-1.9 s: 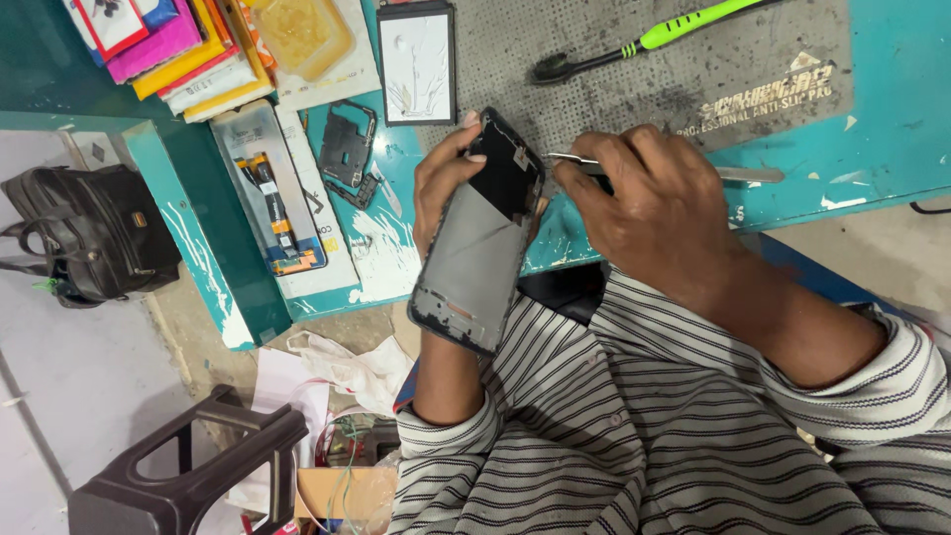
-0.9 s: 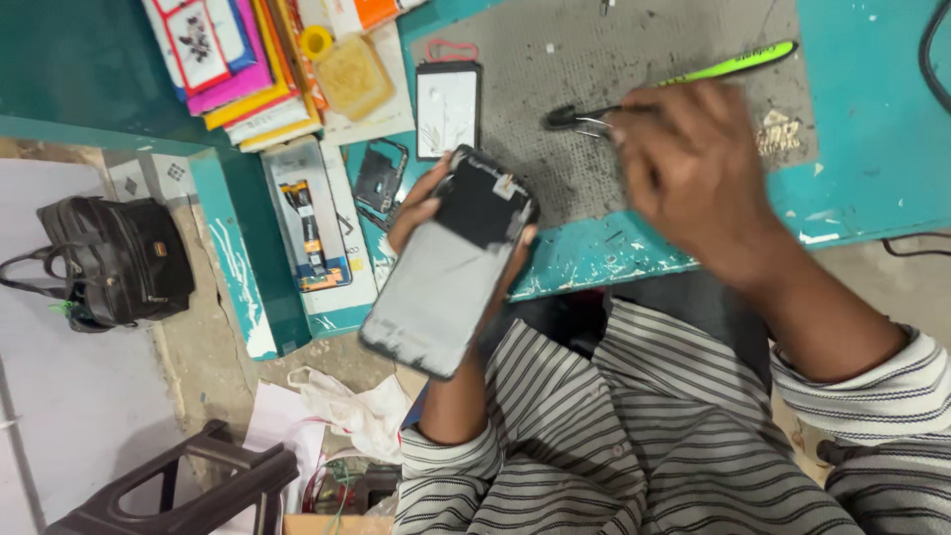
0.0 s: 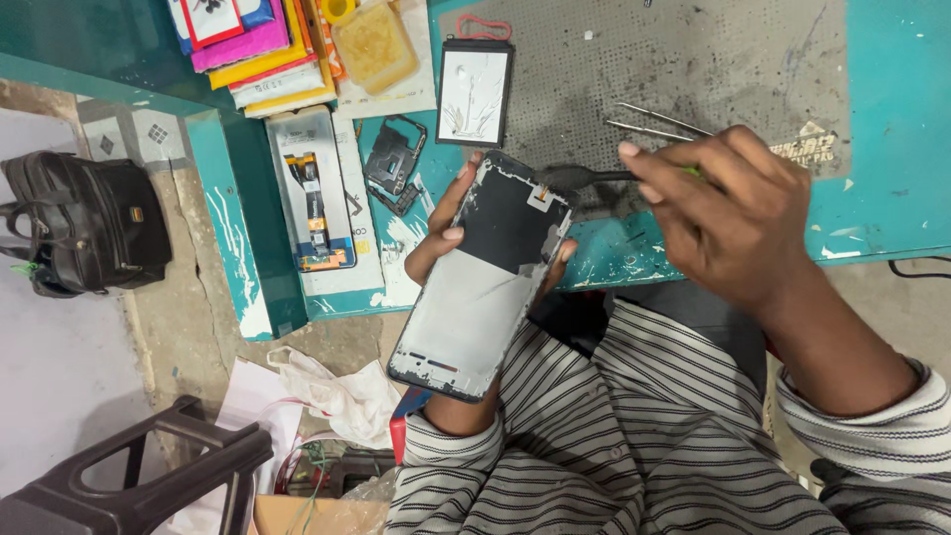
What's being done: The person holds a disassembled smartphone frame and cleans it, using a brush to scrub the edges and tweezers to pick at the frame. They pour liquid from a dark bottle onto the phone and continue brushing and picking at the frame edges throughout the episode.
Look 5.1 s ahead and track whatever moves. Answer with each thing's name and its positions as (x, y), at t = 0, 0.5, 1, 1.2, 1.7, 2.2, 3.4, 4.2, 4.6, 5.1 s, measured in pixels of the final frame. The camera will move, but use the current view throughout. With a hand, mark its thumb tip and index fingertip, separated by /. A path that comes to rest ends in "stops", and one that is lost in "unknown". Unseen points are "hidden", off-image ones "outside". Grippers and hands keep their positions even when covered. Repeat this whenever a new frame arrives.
disassembled smartphone frame: (480, 276) (477, 276) (475, 275) (475, 275) (481, 273) (505, 241) outside (502, 116) (507, 120) (497, 144)
green and black toothbrush: (672, 175) (678, 183) (676, 200) (710, 154) (793, 44) (792, 32) stops
left hand: (572, 233)/(463, 225) (563, 230)/(455, 202) (569, 228)/(515, 189) (563, 231)/(503, 195) (573, 245)/(500, 204) (607, 259)/(521, 170) (461, 61)/(451, 5) (577, 232)/(332, 54) (558, 269)/(471, 27) (544, 274)/(462, 50)
right hand: (650, 173)/(628, 155) (658, 186)/(638, 170) (655, 209)/(635, 186) (690, 172)/(671, 170) (774, 94)/(758, 77) (622, 190)/(604, 130) outside (595, 163)/(566, 120) (579, 204)/(565, 156) (567, 231)/(557, 173)

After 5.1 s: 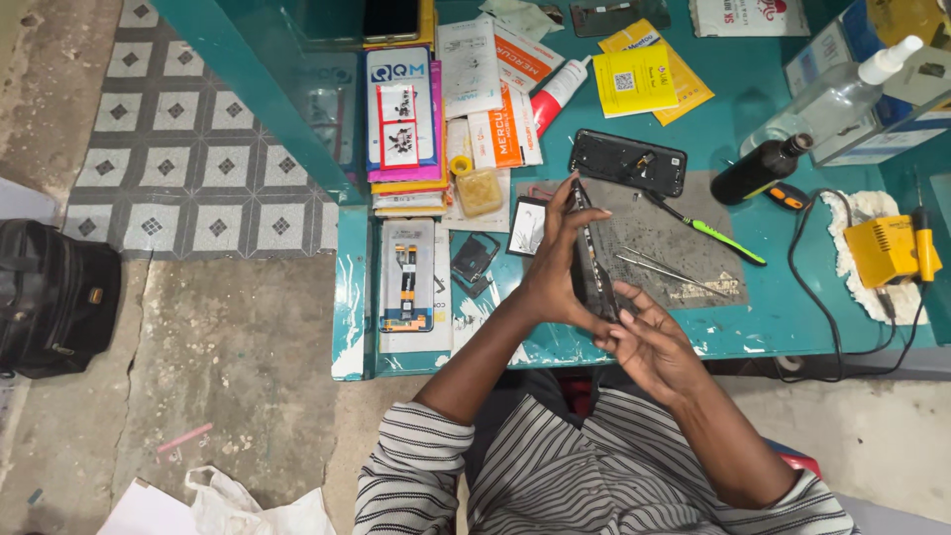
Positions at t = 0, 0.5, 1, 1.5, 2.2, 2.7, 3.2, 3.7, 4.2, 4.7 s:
disassembled smartphone frame: (593, 256) (593, 250) (592, 237) (668, 311) (683, 297) (676, 293) (668, 297) (664, 297) (659, 298) (652, 289)
dark bottle with label: (758, 171) (758, 171) (758, 171) (783, 182) (779, 247) (838, 330) (829, 352) (818, 341) (750, 315) (786, 355)
left hand: (626, 330)/(608, 204) (624, 326)/(599, 203) (630, 313)/(574, 199) (709, 406)/(642, 270) (718, 396)/(649, 253) (719, 394)/(640, 258) (704, 396)/(635, 261) (703, 391)/(628, 264) (709, 384)/(625, 266) (719, 376)/(614, 263)
right hand: (624, 314)/(611, 281) (661, 320)/(652, 283) (803, 254)/(868, 227) (760, 192)/(842, 146) (764, 264)/(813, 219) (807, 342)/(883, 325) (813, 376)/(830, 372) (795, 351)/(860, 343) (757, 332)/(764, 274) (757, 357)/(817, 320)

